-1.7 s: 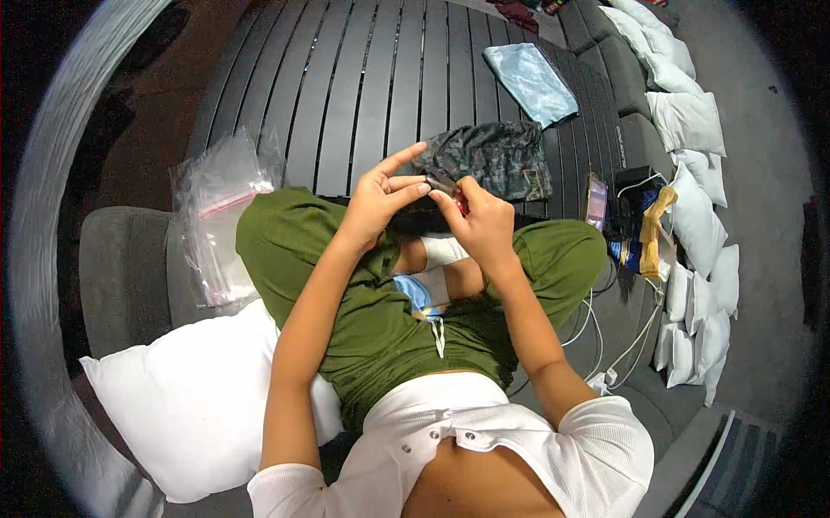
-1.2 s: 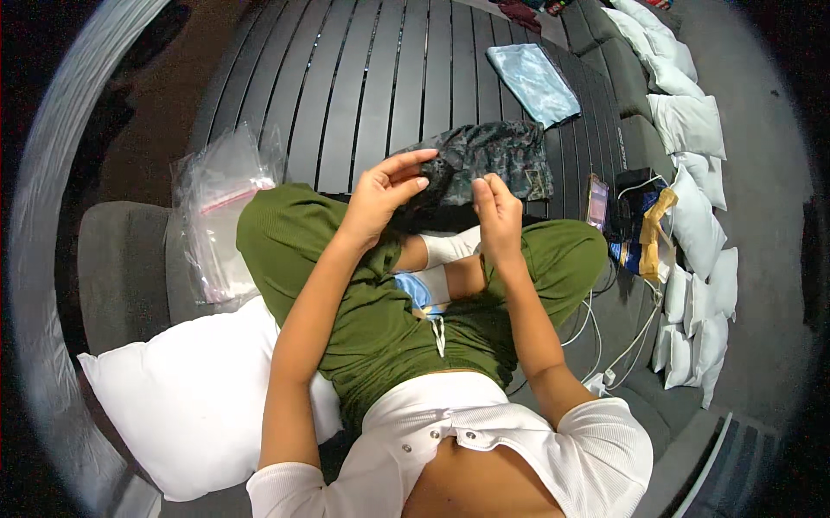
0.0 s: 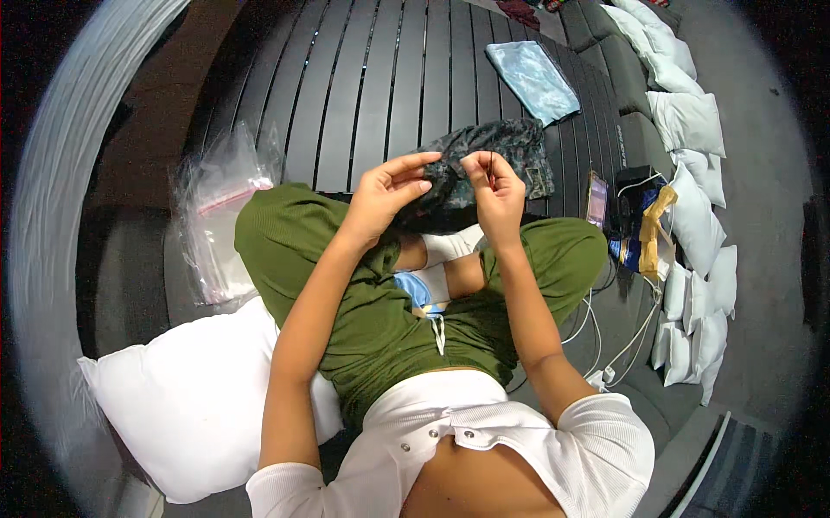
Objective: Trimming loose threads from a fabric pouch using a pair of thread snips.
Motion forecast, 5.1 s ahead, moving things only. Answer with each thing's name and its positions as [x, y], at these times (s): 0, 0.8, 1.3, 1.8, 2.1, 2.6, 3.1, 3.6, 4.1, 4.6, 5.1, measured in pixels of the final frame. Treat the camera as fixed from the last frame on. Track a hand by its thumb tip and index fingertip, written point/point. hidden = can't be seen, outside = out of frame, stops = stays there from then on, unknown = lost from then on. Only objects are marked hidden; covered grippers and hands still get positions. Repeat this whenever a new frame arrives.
dark camouflage fabric pouch: [472, 168] [478, 166] [479, 166] [479, 165] [479, 165] [476, 166] [470, 178] [453, 178] [424, 134] [403, 119] [410, 129]
red-handled thread snips: [489, 172] [487, 176] [465, 187] [459, 183] [459, 181] [467, 171] [511, 148] [535, 136] [498, 136] [479, 143] [493, 128]
left hand: [430, 187]/[437, 160] [426, 187]/[432, 150] [425, 185]/[428, 145] [428, 190]/[432, 143] [428, 192]/[433, 146] [427, 191]/[431, 144] [403, 171]/[409, 152] [386, 132]/[383, 114] [402, 72]/[400, 58] [457, 152]/[449, 153] [460, 155]/[446, 168]
right hand: [470, 160]/[468, 165] [465, 179]/[470, 179] [447, 184]/[468, 183] [444, 179]/[470, 191] [445, 178]/[470, 192] [459, 172]/[476, 189] [483, 164]/[501, 171] [521, 138]/[534, 145] [481, 149]/[485, 145] [463, 163]/[446, 143] [473, 145]/[470, 134]

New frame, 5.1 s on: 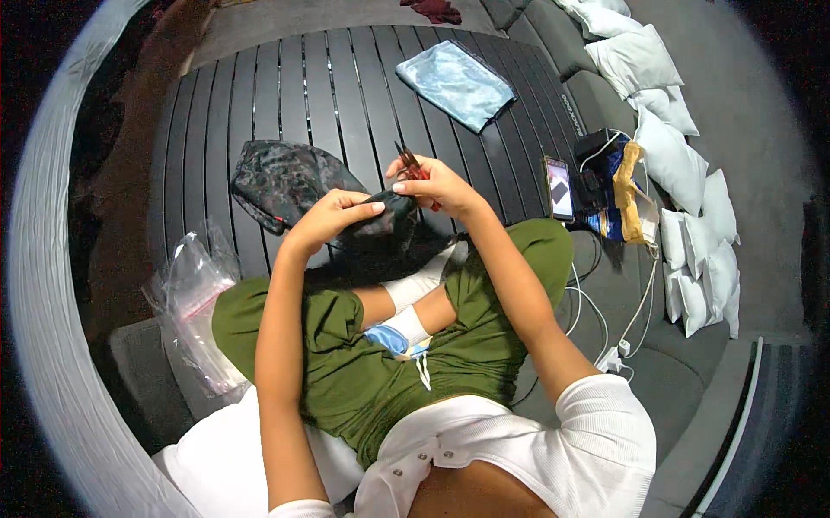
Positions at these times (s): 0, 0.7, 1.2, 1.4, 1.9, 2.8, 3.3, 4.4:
dark camouflage fabric pouch: [329, 198] [327, 199] [328, 199] [326, 198] [324, 202] [314, 202] [315, 198] [417, 188]
red-handled thread snips: [411, 164] [409, 173] [424, 202] [424, 211] [431, 210] [437, 210] hidden [430, 209]
left hand: [383, 208]/[376, 223] [387, 208]/[392, 219] [382, 207]/[386, 220] [374, 193]/[380, 210] [373, 190]/[376, 201] [368, 183]/[366, 200] [346, 177]/[362, 169] [350, 205]/[352, 203]
right hand: [395, 191]/[391, 178] [394, 191]/[390, 186] [411, 202]/[414, 199] [412, 215]/[414, 208] [421, 211]/[428, 202] [414, 213]/[429, 211] [357, 214]/[370, 186] [417, 210]/[420, 196]

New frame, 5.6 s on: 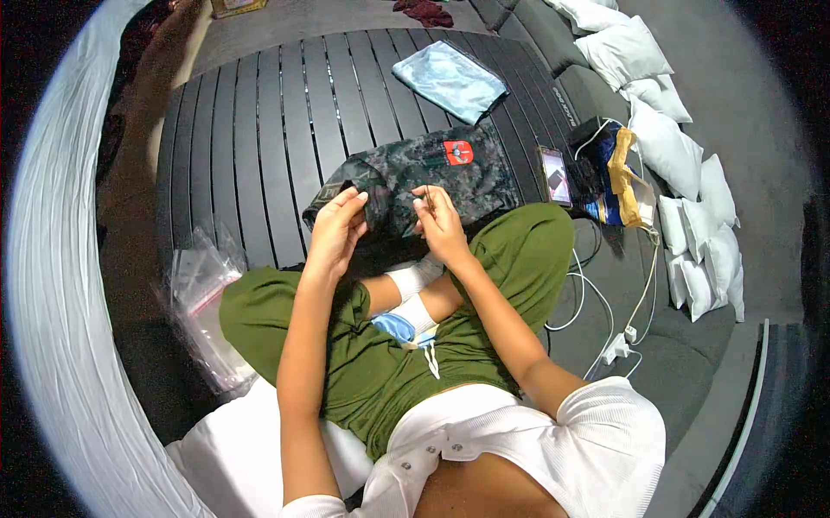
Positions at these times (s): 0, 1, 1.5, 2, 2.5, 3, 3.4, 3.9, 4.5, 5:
red-handled thread snips: [427, 202] [421, 205] [419, 207] [428, 203] [404, 205] [398, 204] [397, 201] [401, 206] [401, 204] [392, 202]
left hand: [364, 193]/[362, 193] [366, 194]/[367, 192] [365, 195]/[366, 189] [362, 189]/[369, 189] [353, 183]/[357, 195] [356, 184]/[354, 202] [356, 184]/[361, 197] [365, 188]/[371, 193] [377, 193]/[376, 180] [373, 198]/[373, 184]
right hand: [418, 202]/[417, 192] [412, 204]/[412, 195] [410, 206]/[409, 197] [414, 197]/[425, 201] [389, 211]/[406, 194] [388, 215]/[402, 200] [387, 213]/[400, 199] [387, 209]/[395, 202] [396, 207]/[392, 206] [389, 213]/[395, 206]

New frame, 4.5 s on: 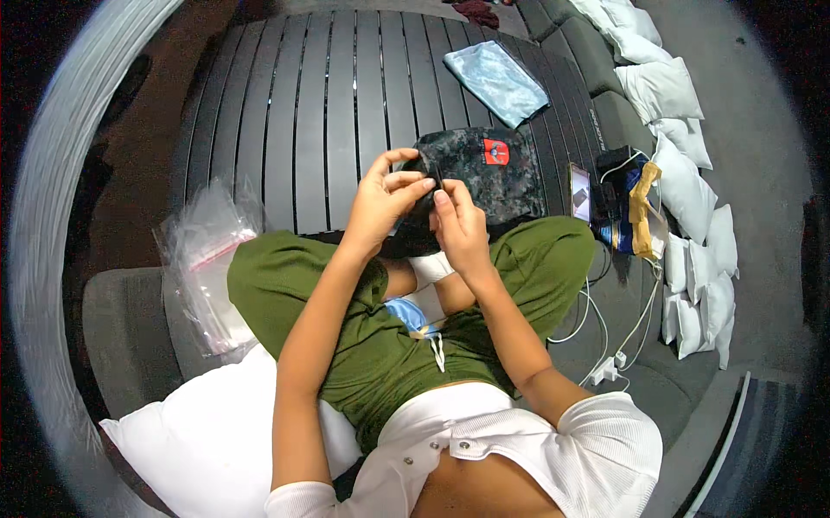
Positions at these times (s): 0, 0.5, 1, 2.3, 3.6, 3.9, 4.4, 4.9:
red-handled thread snips: [445, 192] [437, 188] [441, 196] [448, 196] [467, 199] [441, 214] [431, 202] [424, 194]
left hand: [424, 176]/[422, 163] [419, 180]/[420, 166] [417, 183]/[420, 172] [422, 193]/[418, 189] [417, 183]/[420, 188] [414, 177]/[416, 180] [411, 175]/[412, 180] [414, 176]/[409, 169]
right hand: [441, 193]/[434, 192] [432, 197]/[438, 192] [429, 201]/[443, 190] [432, 199]/[444, 194] [452, 195]/[456, 199] [436, 223]/[447, 216] [424, 209]/[439, 202] [416, 199]/[427, 198]

